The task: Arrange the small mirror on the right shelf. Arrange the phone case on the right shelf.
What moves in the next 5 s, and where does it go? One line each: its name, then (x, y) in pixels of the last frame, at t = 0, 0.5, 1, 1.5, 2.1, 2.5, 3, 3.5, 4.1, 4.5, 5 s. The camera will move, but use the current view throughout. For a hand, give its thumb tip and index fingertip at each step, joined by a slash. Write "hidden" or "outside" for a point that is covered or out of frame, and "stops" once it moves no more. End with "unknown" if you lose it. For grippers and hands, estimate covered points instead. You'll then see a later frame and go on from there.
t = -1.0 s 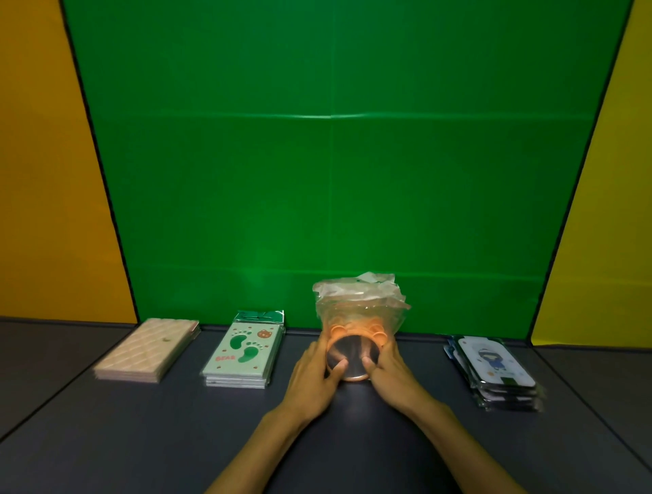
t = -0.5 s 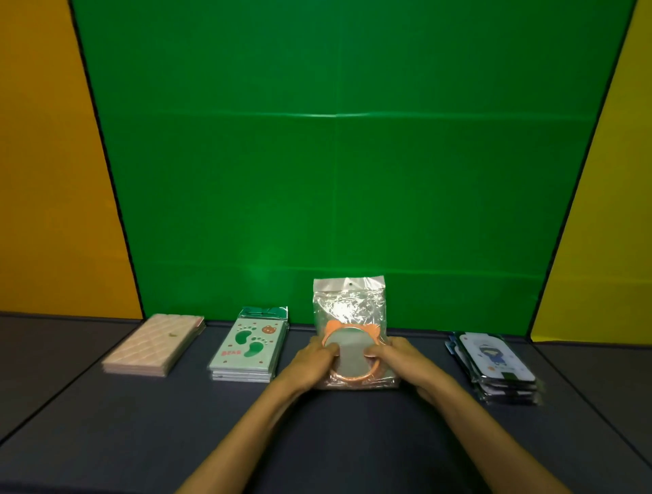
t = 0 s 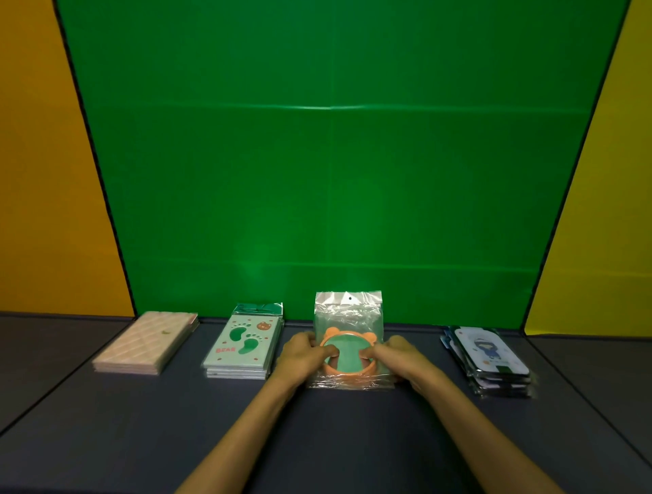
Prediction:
stack of packaged cartoon phone cases: (490, 358) (490, 358) (490, 358) (490, 358) (498, 359) (490, 357) (474, 345) (473, 325) (468, 329) (471, 331) (464, 335)
left hand: (339, 355)/(328, 353) (340, 350)/(324, 300) (361, 324)/(355, 291) (460, 342)/(434, 318) (498, 358)/(467, 376) (495, 366)/(477, 369) (473, 365)/(448, 337) (466, 352)/(460, 303) (472, 352)/(453, 307) (474, 346)/(465, 308) (460, 344)/(452, 339)
right hand: (361, 360)/(370, 368) (356, 359)/(378, 325) (373, 327)/(378, 300) (476, 340)/(476, 317) (505, 357)/(539, 375) (502, 363)/(499, 366) (492, 363)/(484, 348) (478, 338)/(477, 315) (471, 347)/(474, 315) (479, 346)/(477, 317) (478, 347)/(472, 336)

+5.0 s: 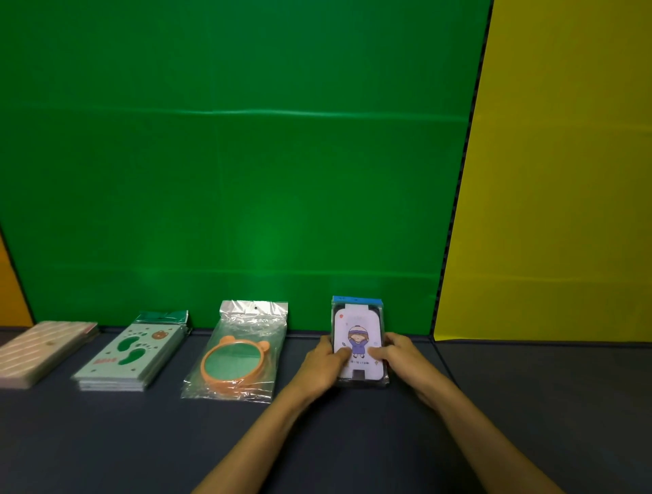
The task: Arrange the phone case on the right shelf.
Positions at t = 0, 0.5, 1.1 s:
stack of packaged cartoon phone cases: (358, 342) (358, 359) (358, 361)
left hand: (348, 351)/(346, 346) (352, 354)/(346, 368) (357, 351)/(338, 305)
right hand: (368, 354)/(366, 343) (368, 358)/(366, 370) (366, 355)/(375, 313)

